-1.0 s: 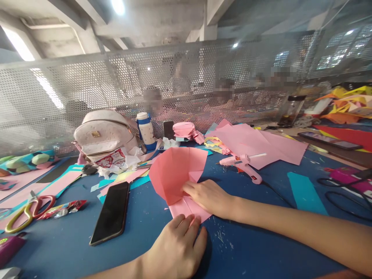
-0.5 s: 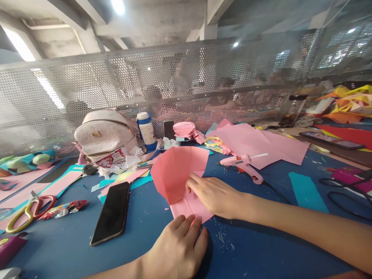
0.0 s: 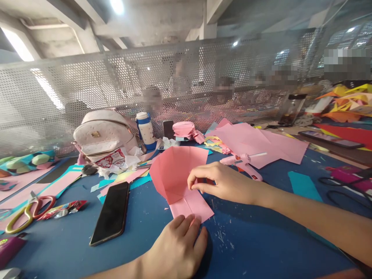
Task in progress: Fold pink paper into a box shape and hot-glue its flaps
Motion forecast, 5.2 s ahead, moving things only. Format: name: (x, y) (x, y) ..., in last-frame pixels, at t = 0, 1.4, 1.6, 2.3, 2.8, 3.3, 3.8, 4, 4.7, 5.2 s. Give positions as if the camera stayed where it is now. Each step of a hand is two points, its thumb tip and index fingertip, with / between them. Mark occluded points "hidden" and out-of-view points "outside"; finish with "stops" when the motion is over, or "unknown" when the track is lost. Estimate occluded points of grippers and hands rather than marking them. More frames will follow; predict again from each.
left hand: (201, 247)/(206, 229) (200, 243)/(206, 229) (200, 244)/(206, 228) (200, 244)/(205, 229) (186, 223)/(193, 205) (189, 224)/(191, 205) (198, 230)/(187, 197) (197, 229)/(186, 199) (186, 216)/(185, 207) (186, 213)/(179, 196)
right hand: (195, 186)/(193, 191) (206, 193)/(201, 195) (205, 195)/(201, 196) unknown

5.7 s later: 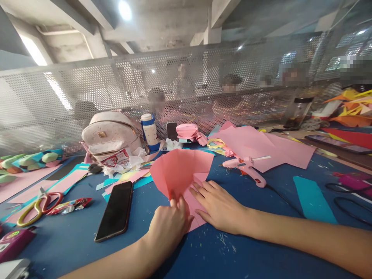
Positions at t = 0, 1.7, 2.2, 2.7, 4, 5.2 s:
partly folded pink paper box: (181, 181) (185, 183) (183, 186) (191, 188) (197, 181) (201, 185)
right hand: (195, 210)/(190, 190) (199, 186)/(199, 185) (199, 187)/(191, 188) (202, 184)/(191, 176) (204, 184)/(191, 176) (205, 183)/(195, 179)

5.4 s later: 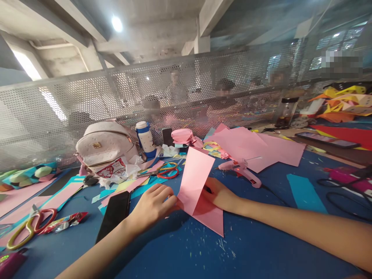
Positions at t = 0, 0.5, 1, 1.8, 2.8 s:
left hand: (178, 204)/(173, 203) (170, 195)/(172, 187) (185, 215)/(181, 198) (188, 221)/(176, 217) (184, 210)/(178, 215)
right hand: (200, 188)/(192, 187) (200, 187)/(190, 184) (193, 204)/(193, 208) (192, 221)/(188, 218) (188, 220)/(186, 219)

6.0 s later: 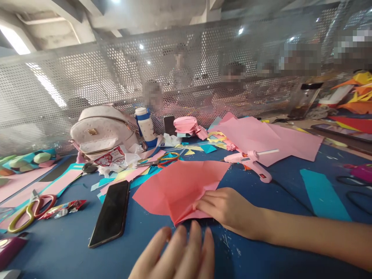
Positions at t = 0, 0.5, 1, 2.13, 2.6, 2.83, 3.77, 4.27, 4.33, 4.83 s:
partly folded pink paper box: (180, 189) (181, 183) (187, 177) (192, 174) (192, 184) (191, 199) (189, 189) (185, 188) (185, 187) (189, 182)
left hand: (188, 242)/(207, 227) (203, 254)/(201, 224) (170, 211)/(175, 218) (184, 216)/(192, 215) (191, 219)/(192, 222) (190, 224)/(193, 226) (192, 242)/(195, 223) (194, 235)/(195, 213) (194, 235)/(195, 213) (198, 250)/(194, 228)
right hand: (206, 207)/(198, 209) (206, 204)/(190, 199) (212, 202)/(197, 202) (212, 238)/(207, 235) (206, 213)/(197, 201) (209, 211)/(200, 212) (206, 204)/(203, 203) (201, 201)/(195, 194) (201, 201)/(195, 194) (201, 203)/(189, 184)

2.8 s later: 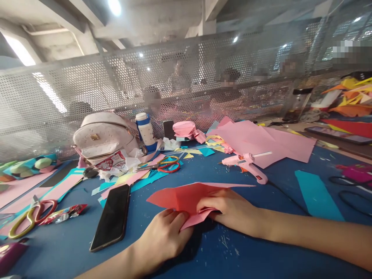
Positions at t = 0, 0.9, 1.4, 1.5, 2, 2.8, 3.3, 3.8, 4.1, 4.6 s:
partly folded pink paper box: (189, 200) (187, 190) (183, 190) (183, 189) (187, 184) (181, 177) (181, 176) (182, 176) stops
left hand: (189, 224)/(191, 227) (191, 241)/(193, 224) (193, 235)/(193, 213) (192, 235)/(193, 213) (197, 249)/(192, 228) (197, 246)/(191, 223) (198, 248)/(189, 217) (201, 249)/(191, 214) (201, 247)/(190, 215) (200, 244)/(189, 214)
right hand: (207, 212)/(198, 213) (204, 205)/(201, 204) (199, 203)/(193, 196) (199, 202)/(193, 196) (199, 204)/(187, 186) (189, 194)/(190, 196) (186, 195)/(182, 194) (185, 193)/(182, 193) (187, 193)/(185, 194) (186, 193)/(185, 194)

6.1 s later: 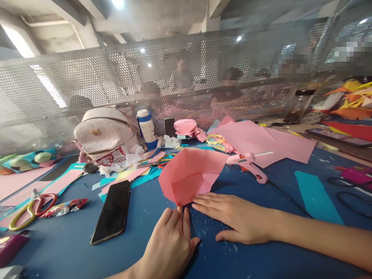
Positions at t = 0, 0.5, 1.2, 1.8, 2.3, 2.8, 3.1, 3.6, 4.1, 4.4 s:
left hand: (197, 234)/(189, 209) (197, 231)/(189, 210) (197, 231)/(191, 211) (204, 230)/(195, 205) (201, 226)/(194, 207) (201, 222)/(195, 199) (201, 221)/(192, 194) (200, 220)/(192, 194) (199, 217)/(190, 196) (199, 218)/(190, 197)
right hand: (217, 242)/(193, 207) (199, 231)/(180, 204) (192, 234)/(181, 203) (195, 226)/(197, 203) (190, 228)/(198, 199) (194, 220)/(200, 196) (194, 219)/(201, 195) (191, 217)/(198, 193) (201, 190)/(194, 186) (198, 184)/(193, 183)

